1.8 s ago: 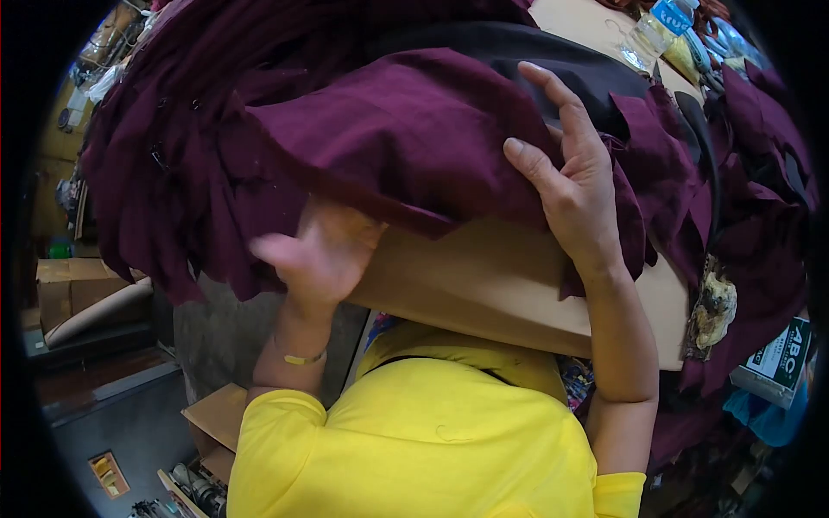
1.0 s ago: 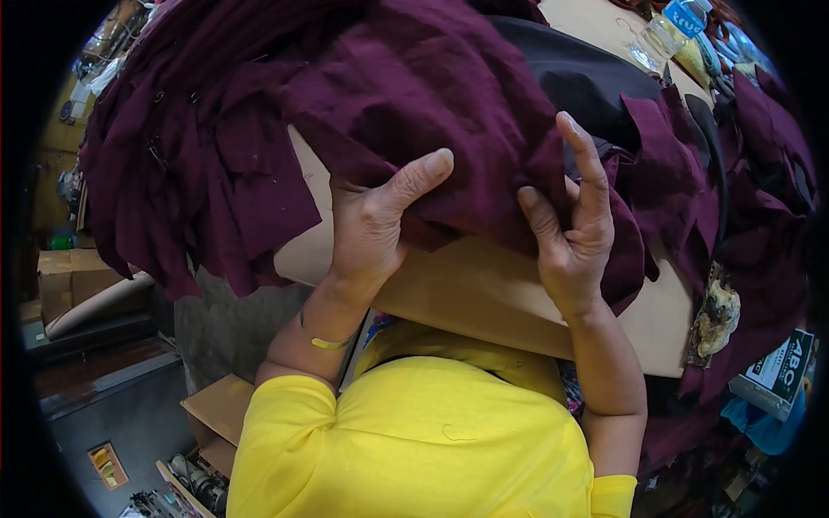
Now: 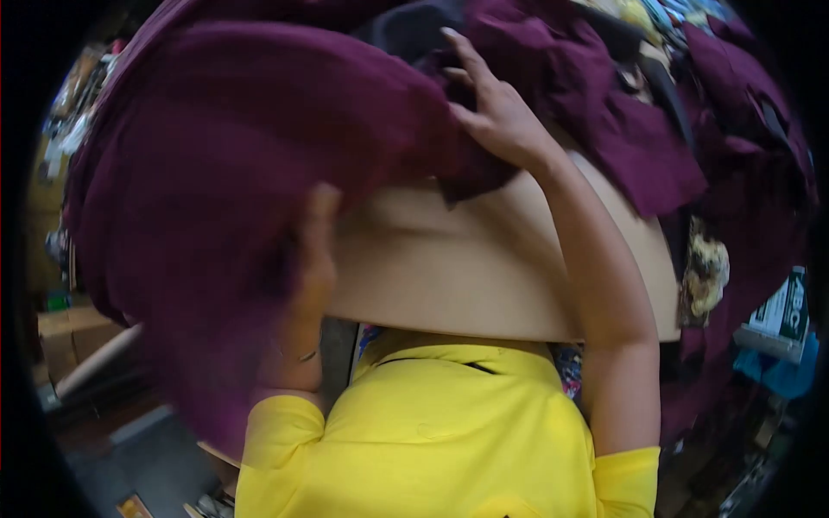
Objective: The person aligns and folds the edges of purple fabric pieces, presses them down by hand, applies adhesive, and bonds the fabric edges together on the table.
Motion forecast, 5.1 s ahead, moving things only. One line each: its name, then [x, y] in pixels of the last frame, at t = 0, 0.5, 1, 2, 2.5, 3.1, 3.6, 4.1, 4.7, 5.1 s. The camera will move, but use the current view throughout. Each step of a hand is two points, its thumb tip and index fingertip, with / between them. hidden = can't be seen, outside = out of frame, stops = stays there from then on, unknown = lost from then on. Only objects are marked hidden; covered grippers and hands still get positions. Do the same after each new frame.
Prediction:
purple zippered fabric piece with black lining: [350, 110] [504, 214] [514, 209] [526, 210] [541, 197] [540, 198] [533, 203] [538, 207] [523, 231] [502, 233]
left hand: [294, 209]/[292, 190] [481, 309]/[515, 297] [509, 342]/[549, 283] [524, 296]/[540, 291] [525, 204]/[535, 192] [550, 263]/[555, 236] [551, 262]/[552, 253] [543, 263]/[555, 240] [535, 329]/[567, 316] [480, 328]/[495, 319]
right hand: [444, 106]/[451, 35] [575, 277]/[589, 228] [585, 243]/[594, 201] [586, 240]/[596, 200] [595, 224]/[617, 170] [587, 237]/[601, 184] [568, 248]/[584, 187] [582, 241]/[580, 191] [629, 250]/[615, 216] [565, 279]/[580, 229]

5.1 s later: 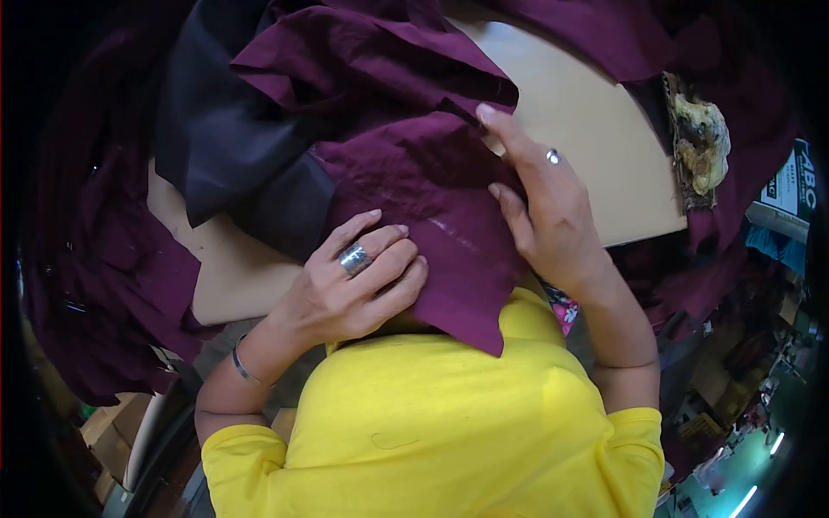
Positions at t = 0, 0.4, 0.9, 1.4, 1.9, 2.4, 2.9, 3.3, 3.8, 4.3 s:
purple zippered fabric piece with black lining: [382, 155] [399, 127] [404, 107] [400, 109] [401, 112] [402, 112] [407, 112] [409, 111] [414, 113] [419, 114]
left hand: [406, 282]/[418, 266] [444, 277]/[445, 262] [474, 195]/[484, 184] [472, 187]/[477, 182] [472, 193]/[485, 183] [481, 200]/[492, 189] [486, 232]/[509, 225] [484, 205]/[497, 192] [491, 204]/[509, 196] [495, 212]/[512, 204]
right hand: [502, 185]/[486, 109] [513, 129]/[503, 59] [518, 123]/[495, 67] [519, 130]/[487, 72] [513, 132]/[488, 78] [518, 133]/[484, 79] [514, 134]/[486, 79] [520, 132]/[493, 78] [523, 128]/[501, 79] [526, 132]/[503, 88]

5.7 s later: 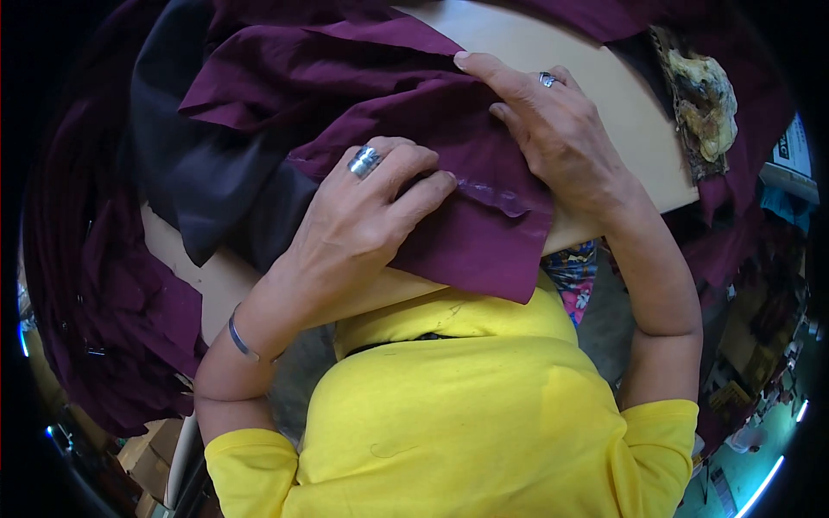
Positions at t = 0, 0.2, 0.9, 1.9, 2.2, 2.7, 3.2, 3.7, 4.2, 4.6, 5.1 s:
purple zippered fabric piece with black lining: [356, 117] [355, 112] [362, 114] [363, 118] [356, 122] [357, 123] [365, 121] [365, 130] [364, 132] stops
left hand: [414, 199]/[446, 180] [427, 193]/[451, 176] [419, 194]/[442, 174] [421, 210]/[442, 204] [425, 216]/[447, 211] [427, 203]/[452, 201] [419, 228]/[437, 206] [430, 246]/[462, 206] [431, 244]/[461, 207] [428, 239]/[459, 205] [434, 245]/[462, 210]
right hand: [501, 110]/[457, 60] [501, 108]/[462, 60] [508, 102]/[474, 56] [498, 94]/[456, 41] [454, 101]/[410, 44] [463, 102]/[427, 53] [483, 89]/[470, 23] [496, 103]/[462, 28] [500, 99]/[465, 37] stops

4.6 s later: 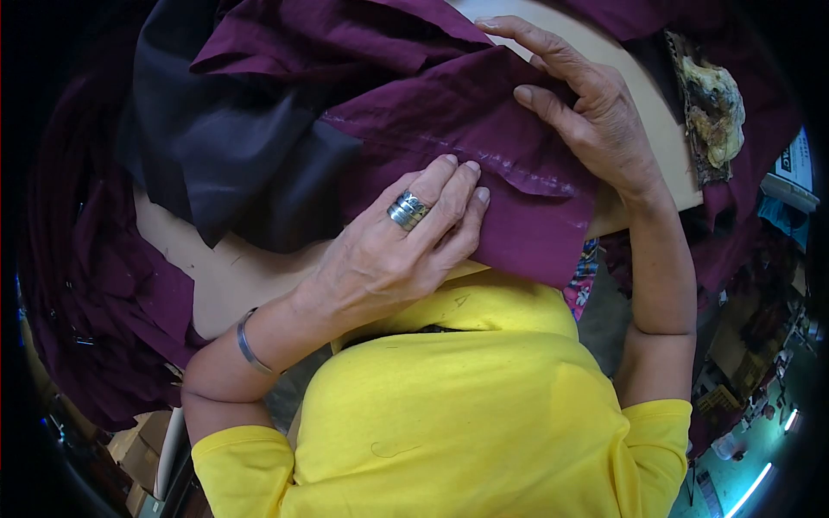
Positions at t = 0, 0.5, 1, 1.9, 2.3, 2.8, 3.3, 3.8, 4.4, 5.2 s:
purple zippered fabric piece with black lining: [376, 117] [378, 118] [376, 120] [384, 118] [382, 121] [392, 120] [397, 117] [396, 120] [405, 116] [411, 116]
left hand: [440, 227]/[473, 194] [445, 234]/[476, 199] [424, 215]/[481, 195] [470, 252]/[498, 206] [469, 245]/[494, 206] [483, 255]/[511, 212] [483, 249]/[518, 211] [481, 243]/[514, 215] [493, 249]/[534, 212] [497, 245]/[531, 212]
right hand: [520, 91]/[487, 23] [521, 89]/[491, 25] [521, 91]/[488, 33] [542, 101]/[503, 32] [541, 102]/[501, 34] [541, 103]/[503, 38] [556, 103]/[516, 41] [556, 104]/[519, 44] [561, 105]/[525, 38] [577, 108]/[545, 44]

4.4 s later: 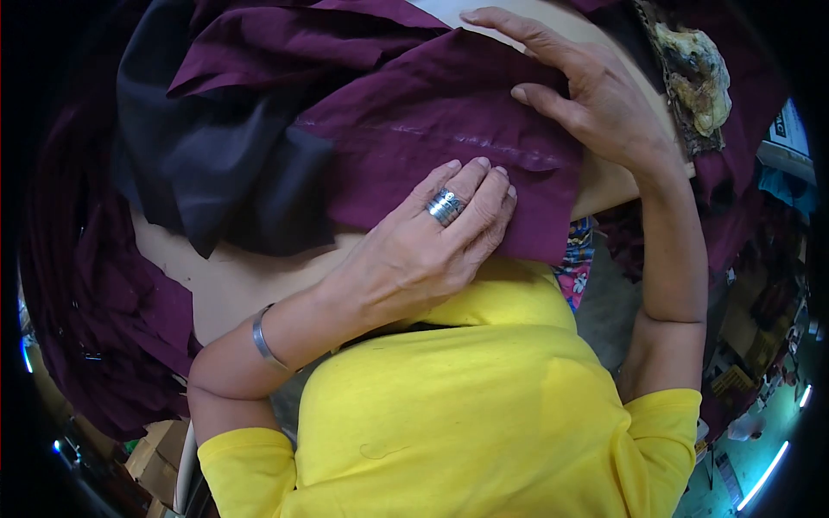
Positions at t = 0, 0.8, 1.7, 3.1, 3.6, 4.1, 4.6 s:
purple zippered fabric piece with black lining: [363, 117] [369, 115] [370, 116] [378, 110] [374, 112] [371, 112] [382, 102]
left hand: [467, 240]/[505, 197] [471, 235]/[502, 198] [459, 227]/[506, 193] [490, 234]/[523, 204] [491, 238]/[528, 211] [488, 233]/[529, 204] [383, 190]/[389, 152]
right hand: [523, 85]/[473, 22] [540, 86]/[494, 24] [545, 90]/[496, 25] [555, 101]/[515, 38] stops

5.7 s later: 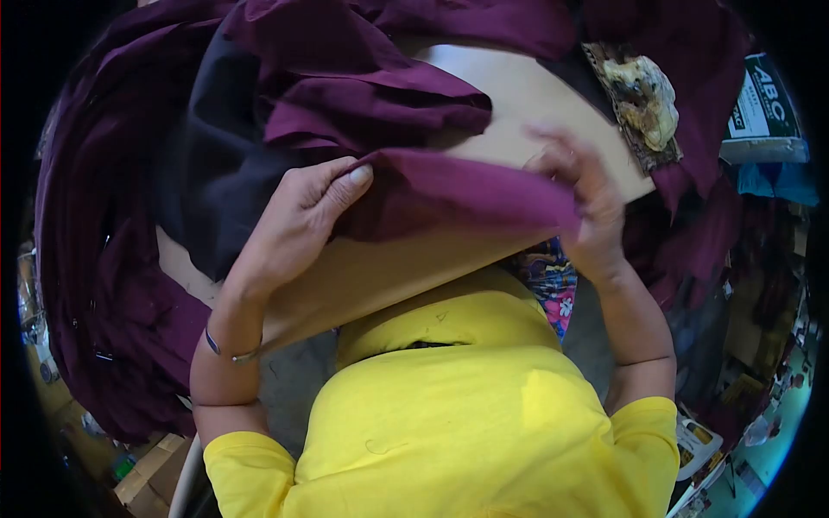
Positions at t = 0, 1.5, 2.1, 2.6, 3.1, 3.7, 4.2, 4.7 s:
purple zippered fabric piece with black lining: [369, 136] [355, 138] [306, 111] [264, 153] [331, 133] [325, 158] [167, 283] hidden
left hand: [367, 168]/[367, 190] [396, 205]/[405, 160] [343, 236]/[352, 205] [185, 308]/[195, 292] [122, 231]/[124, 226] [212, 181]/[187, 166] [116, 376]/[85, 299] unknown
right hand: [529, 185]/[532, 117] [442, 166]/[431, 73] [488, 127]/[484, 56] [408, 41]/outside outside [473, 22]/outside unknown

